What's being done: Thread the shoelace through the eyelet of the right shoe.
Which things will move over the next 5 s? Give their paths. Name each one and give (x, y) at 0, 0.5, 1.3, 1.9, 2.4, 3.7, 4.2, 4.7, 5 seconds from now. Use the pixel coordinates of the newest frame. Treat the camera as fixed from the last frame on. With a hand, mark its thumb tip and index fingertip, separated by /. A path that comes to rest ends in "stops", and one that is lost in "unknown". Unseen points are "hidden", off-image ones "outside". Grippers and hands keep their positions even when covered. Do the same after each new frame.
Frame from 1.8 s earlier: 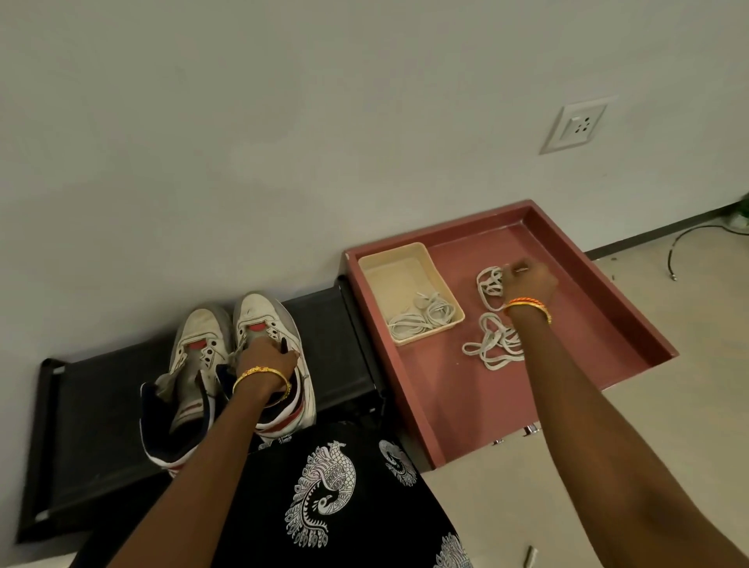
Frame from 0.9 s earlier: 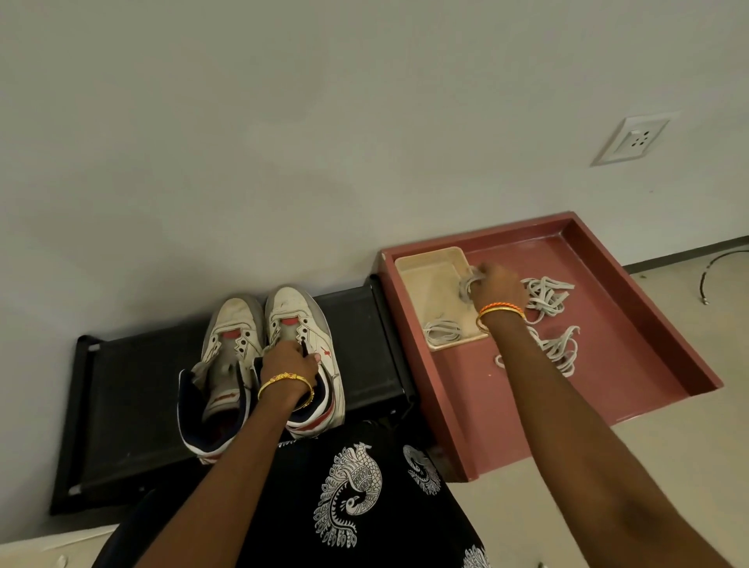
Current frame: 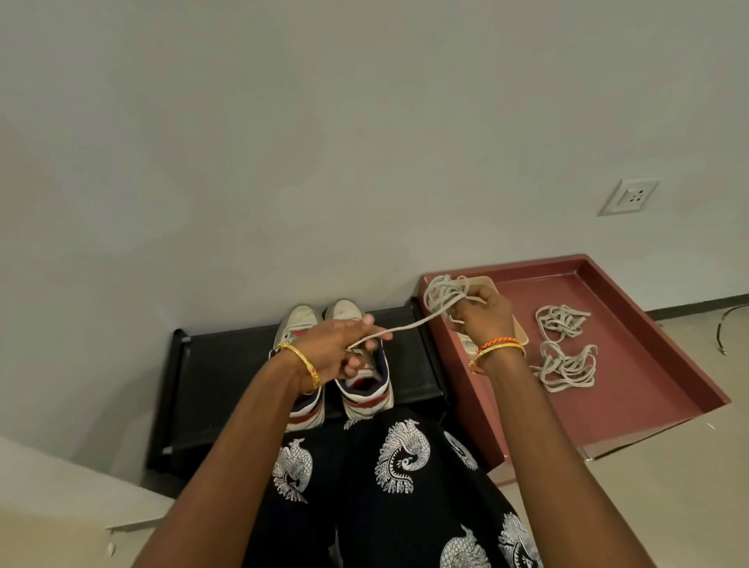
white shoelace: (442, 295) (411, 324) (384, 331) (383, 339) (382, 339) (370, 339) (349, 316) (340, 309) (360, 318)
left hand: (374, 318)/(391, 339) (344, 320)/(346, 322) (349, 314)/(350, 310) (352, 327)/(351, 323) (357, 329)/(354, 324) (357, 332)/(356, 329) (329, 315)/(329, 313) (317, 297)/(318, 297) (324, 299)/(324, 297)
right hand: (447, 296)/(452, 296) (433, 319)/(434, 311) (359, 311)/(358, 310) (370, 320)/(368, 325) (369, 318)/(370, 324) (359, 330)/(363, 327) (354, 341)/(369, 322) (322, 304)/(322, 294) (333, 297)/(331, 298)

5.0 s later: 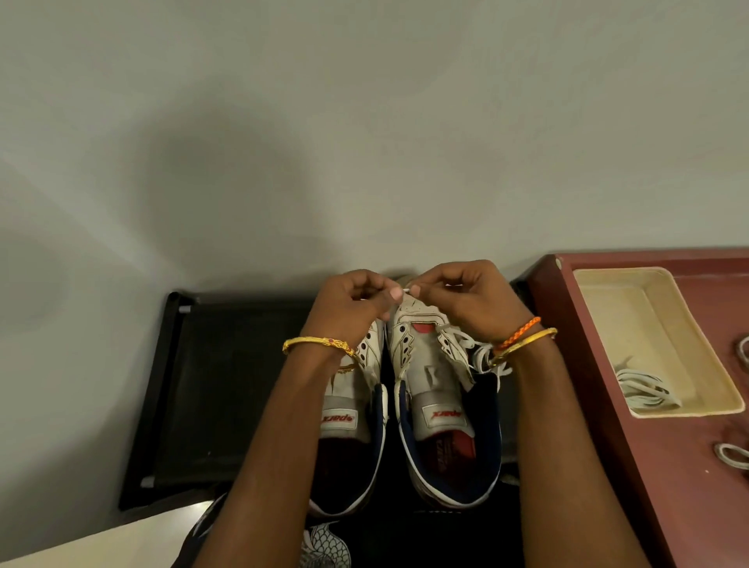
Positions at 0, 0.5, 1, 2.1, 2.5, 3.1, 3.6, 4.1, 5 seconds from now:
white shoelace: (459, 340) (410, 322) (406, 323) (381, 318) (371, 325) (414, 322) (400, 321) (423, 324) (445, 326)
left hand: (395, 292)/(396, 291) (396, 328)/(394, 321) (396, 333)/(393, 324) (312, 275)/(310, 273) (244, 289)/(223, 276) (385, 316)/(372, 301) (353, 305)/(356, 306) (395, 323)/(388, 311) (394, 323)/(385, 318)
right hand: (412, 291)/(408, 292) (417, 322)/(416, 324) (419, 332)/(414, 331) (435, 342)/(465, 320) (453, 308)/(460, 312) (437, 345)/(448, 343) (447, 346)/(470, 343) (465, 316)/(465, 322) (472, 310)/(473, 321)

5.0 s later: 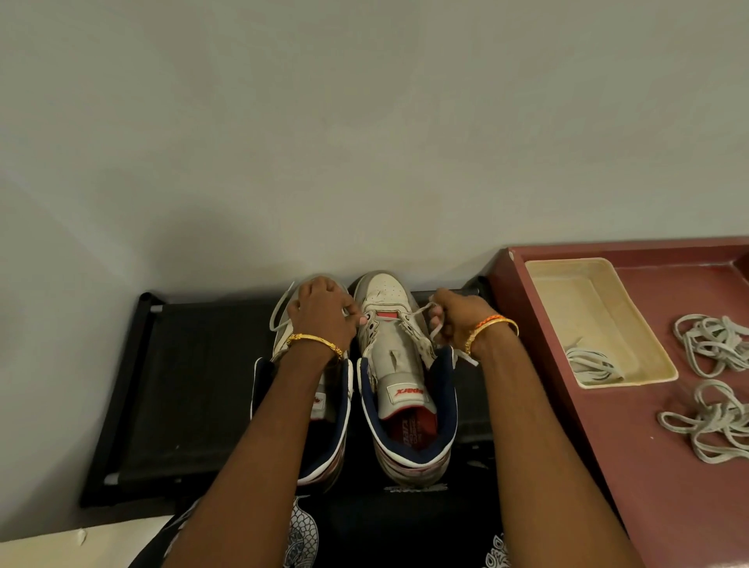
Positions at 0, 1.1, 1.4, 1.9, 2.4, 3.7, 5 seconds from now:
white shoelace: (410, 314) (347, 312) (382, 310) (405, 317) (385, 311) (384, 313) (517, 208)
left hand: (363, 313)/(354, 310) (200, 296)/(168, 279) (356, 316)/(350, 302) (363, 315)/(355, 306) (358, 305)/(355, 308) (351, 306)/(348, 310) (246, 87)/(326, 104)
right hand: (434, 299)/(434, 306) (425, 316)/(428, 319) (427, 322)/(417, 306) (477, 301)/(488, 284) (409, 326)/(415, 323) (420, 319)/(421, 323) (600, 24)/(555, 37)

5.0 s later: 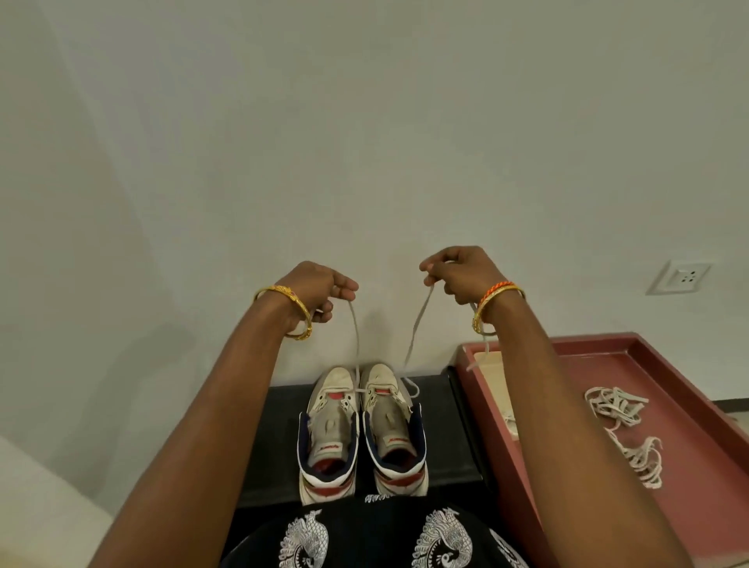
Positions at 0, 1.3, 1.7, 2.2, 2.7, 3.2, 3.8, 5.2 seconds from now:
white shoelace: (419, 322) (382, 383) (420, 280) (428, 235) (421, 213) (394, 218) (409, 243) (380, 389)
left hand: (327, 288)/(352, 291) (344, 375)/(338, 379) (365, 160)/(383, 156) (380, 75)/(397, 86) (371, 34)/(394, 44) (399, 50)/(423, 47) (387, 69)/(408, 70) (363, 389)/(366, 393)
right hand: (435, 267)/(424, 270) (411, 369)/(410, 377) (455, 200)/(428, 188) (443, 94)/(434, 114) (431, 57)/(430, 67) (410, 62)/(412, 67) (432, 82)/(428, 89) (383, 398)/(396, 391)

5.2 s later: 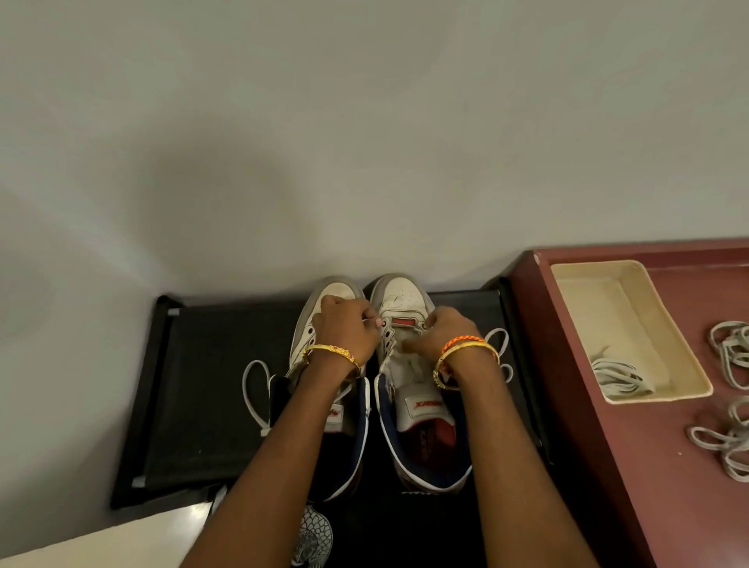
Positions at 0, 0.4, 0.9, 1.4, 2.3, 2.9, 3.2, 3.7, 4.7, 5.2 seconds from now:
white shoelace: (401, 320) (390, 319) (394, 322) (390, 328) (349, 323) (398, 328) (363, 327) (371, 329) (351, 328) (373, 327)
left hand: (375, 317)/(380, 324) (358, 307)/(366, 316) (374, 326)/(377, 317) (378, 329)/(380, 322) (230, 280)/(227, 281) (380, 327)/(377, 315) (332, 308)/(330, 309) (348, 294)/(349, 290) (277, 281)/(262, 273) (350, 322)/(345, 304)
right hand: (406, 336)/(426, 322) (422, 318)/(428, 319) (410, 324)/(407, 321) (403, 336)/(398, 332) (426, 339)/(434, 339) (421, 352)/(428, 350) (422, 353)/(431, 345) (421, 351)/(425, 345) stops

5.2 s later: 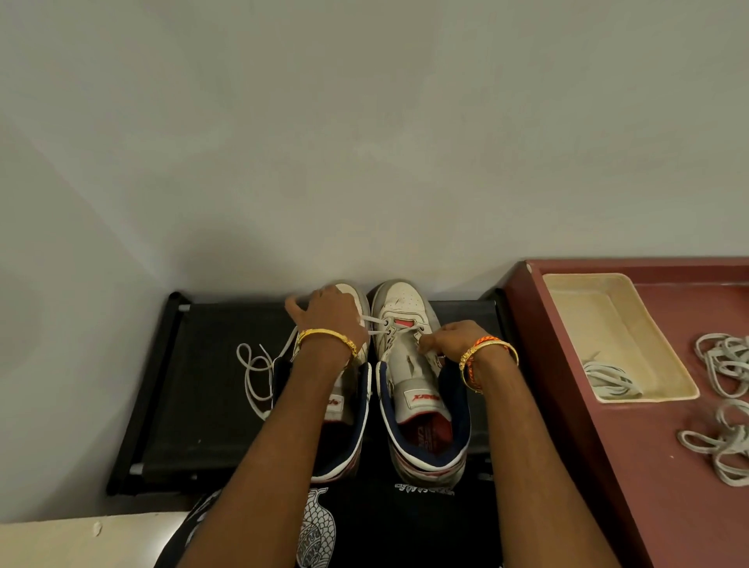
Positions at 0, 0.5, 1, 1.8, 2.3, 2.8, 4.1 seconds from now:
white shoelace: (374, 326) (382, 325) (379, 267) (344, 316) (339, 319) (317, 321) (325, 319)
left hand: (353, 319)/(348, 303) (366, 313)/(377, 295) (387, 219)/(417, 215) (268, 266)/(269, 261) (262, 272)/(247, 267) (424, 307)/(427, 299) (412, 330)/(405, 329)
right hand: (418, 348)/(423, 345) (425, 321)/(425, 324) (365, 266)/(361, 262) (432, 290)/(430, 299) (391, 380)/(390, 362) (413, 312)/(404, 312) (448, 317)/(446, 319)

